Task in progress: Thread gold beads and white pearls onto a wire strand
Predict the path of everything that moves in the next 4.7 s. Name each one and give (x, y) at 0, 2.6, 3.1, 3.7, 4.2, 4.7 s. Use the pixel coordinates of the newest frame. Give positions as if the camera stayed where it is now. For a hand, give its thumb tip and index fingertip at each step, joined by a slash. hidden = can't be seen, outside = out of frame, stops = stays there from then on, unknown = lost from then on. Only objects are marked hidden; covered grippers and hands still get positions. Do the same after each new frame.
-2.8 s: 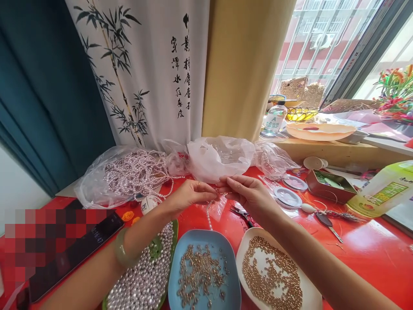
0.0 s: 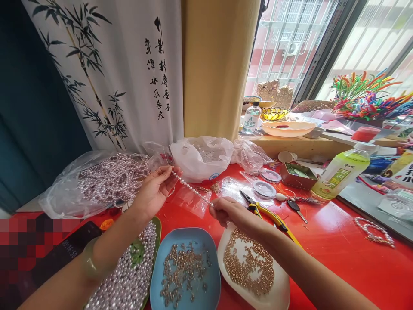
pearl strand on wire: (192, 189) (182, 191) (183, 192) (187, 191) (187, 195) (187, 199)
crumpled white tissue: hidden (294, 166) (285, 161) (282, 158) stops
right hand: (213, 206)/(217, 221) (290, 166)/(296, 161) (272, 173)/(272, 170) (215, 192)/(206, 189) (204, 217)/(194, 228) (205, 230)/(201, 238)

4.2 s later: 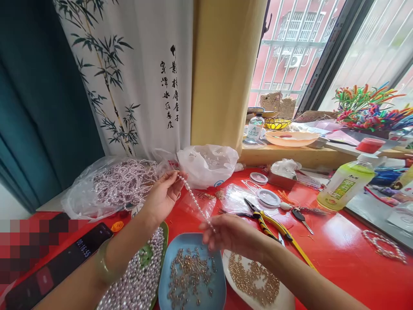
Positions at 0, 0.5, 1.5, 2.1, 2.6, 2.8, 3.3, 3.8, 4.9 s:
pearl strand on wire: (195, 201) (195, 205) (200, 198) (201, 198) (203, 199) (203, 199) (204, 199) (204, 200) (207, 203)
left hand: (176, 176)/(176, 173) (177, 178)/(179, 175) (180, 180)/(181, 177) (183, 182)/(183, 179) (187, 184)/(186, 182) (187, 185)/(186, 182) (190, 186)/(189, 184) (192, 188)/(191, 186) (197, 193)/(196, 192)
right hand: (210, 222)/(201, 232) (211, 234)/(207, 242) (222, 222)/(226, 231) (222, 218)/(223, 227) (224, 218)/(225, 227) (223, 217)/(229, 229) (222, 215)/(223, 228) (221, 214)/(222, 228) (223, 217)/(219, 228)

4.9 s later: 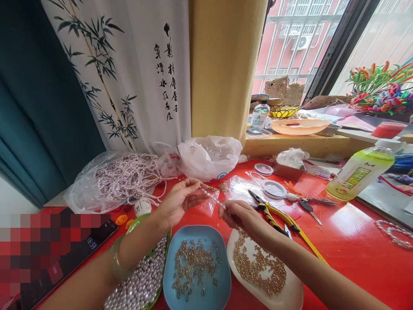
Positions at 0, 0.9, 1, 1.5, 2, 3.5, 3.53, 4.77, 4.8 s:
pearl strand on wire: (210, 195) (213, 200) (213, 200) (215, 201) (217, 204) (218, 205) (218, 205) (205, 222) (205, 222)
left hand: (199, 185)/(198, 184) (205, 189)/(203, 188) (206, 189)/(203, 189) (208, 191)/(206, 192) (212, 194)/(209, 195) (217, 199)/(215, 202) (217, 200)/(214, 202) (217, 202)/(217, 204) (217, 203)/(218, 205)
right hand: (227, 210)/(223, 220) (227, 213)/(227, 228) (227, 212)/(224, 226) (228, 211)/(222, 222) (226, 209)/(221, 224) (220, 209)/(227, 234) (220, 209)/(227, 233) (215, 194)/(211, 194) (216, 195)/(212, 197)

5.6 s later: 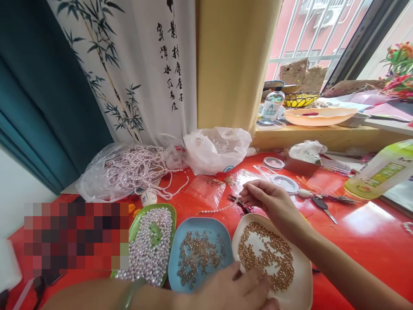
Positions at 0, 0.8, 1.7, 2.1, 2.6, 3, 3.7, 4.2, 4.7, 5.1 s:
pearl strand on wire: (217, 210) (219, 211) (200, 209) (200, 212) (219, 210) (217, 212) (217, 210) (218, 209) (218, 194) (231, 191)
cream tray of gold beads: (270, 258) (262, 239) (261, 243) (235, 221) stops
blue tray of gold pieces: (201, 257) (201, 257) (201, 257) (201, 257) (192, 224) stops
left hand: (264, 306)/(273, 297) (237, 262)/(242, 258) (240, 246)/(242, 249) outside/(197, 243) (189, 229)/(190, 220) (191, 229)/(198, 234) (193, 224)/(199, 229) (193, 231)/(194, 236) (201, 213)/(199, 212) (202, 209)/(200, 206)
right hand: (249, 185)/(246, 191) (246, 187)/(243, 191) (236, 199)/(234, 204) (223, 205)/(223, 212) (218, 197)/(219, 205) (217, 200)/(217, 206) (215, 201)/(216, 207) (217, 198)/(217, 203) (234, 176)/(230, 177) (263, 165)/(257, 166)

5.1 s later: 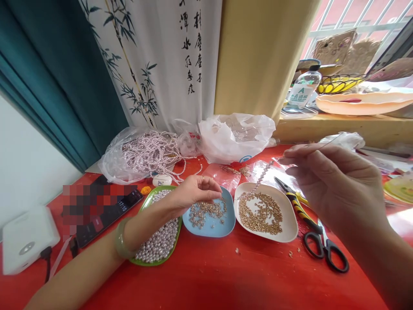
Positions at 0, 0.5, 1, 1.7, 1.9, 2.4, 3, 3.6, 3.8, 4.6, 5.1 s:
pearl strand on wire: (259, 181) (237, 237) (236, 237) (234, 234) (234, 233) (238, 229) (238, 233) (237, 240) (235, 243) (232, 246) (232, 245)
left hand: (222, 197)/(218, 194) (222, 191)/(223, 190) (223, 192)/(223, 190) (224, 194)/(225, 193) (223, 192)/(225, 189) (195, 203)/(201, 208) (205, 206)/(205, 209) (214, 191)/(212, 191) (215, 187)/(212, 187) stops
right hand: (305, 153)/(298, 153) (229, 204)/(231, 212) (227, 206)/(230, 214) (225, 203)/(228, 211) (226, 201)/(228, 208) (234, 191)/(236, 197) (232, 195)/(234, 201) (226, 204)/(227, 212) (222, 209)/(224, 218) (219, 215)/(222, 222) (218, 212)/(222, 220)

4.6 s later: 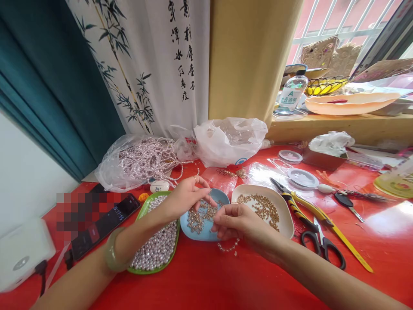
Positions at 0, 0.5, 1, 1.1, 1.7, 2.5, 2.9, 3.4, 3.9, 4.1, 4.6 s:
pearl strand on wire: (228, 249) (228, 248) (228, 239) (229, 237) (233, 228) (232, 228) (228, 218) (222, 224) (222, 227) stops
left hand: (212, 189)/(209, 188) (213, 190)/(209, 191) (216, 195)/(214, 195) (216, 194)/(215, 195) (228, 212)/(222, 204) (230, 215)/(227, 218) (233, 223)/(231, 213) (225, 207)/(230, 208) (223, 207)/(227, 210) (223, 206)/(228, 209) (220, 203)/(227, 205)
right hand: (214, 218)/(218, 225) (213, 215)/(218, 223) (217, 208)/(220, 215) (219, 205)/(221, 212) (230, 195)/(231, 201) (232, 193)/(228, 198) (240, 187)/(237, 196) (244, 188)/(242, 190) (239, 196)/(240, 202) (244, 201)/(232, 203) (243, 203)/(237, 207)

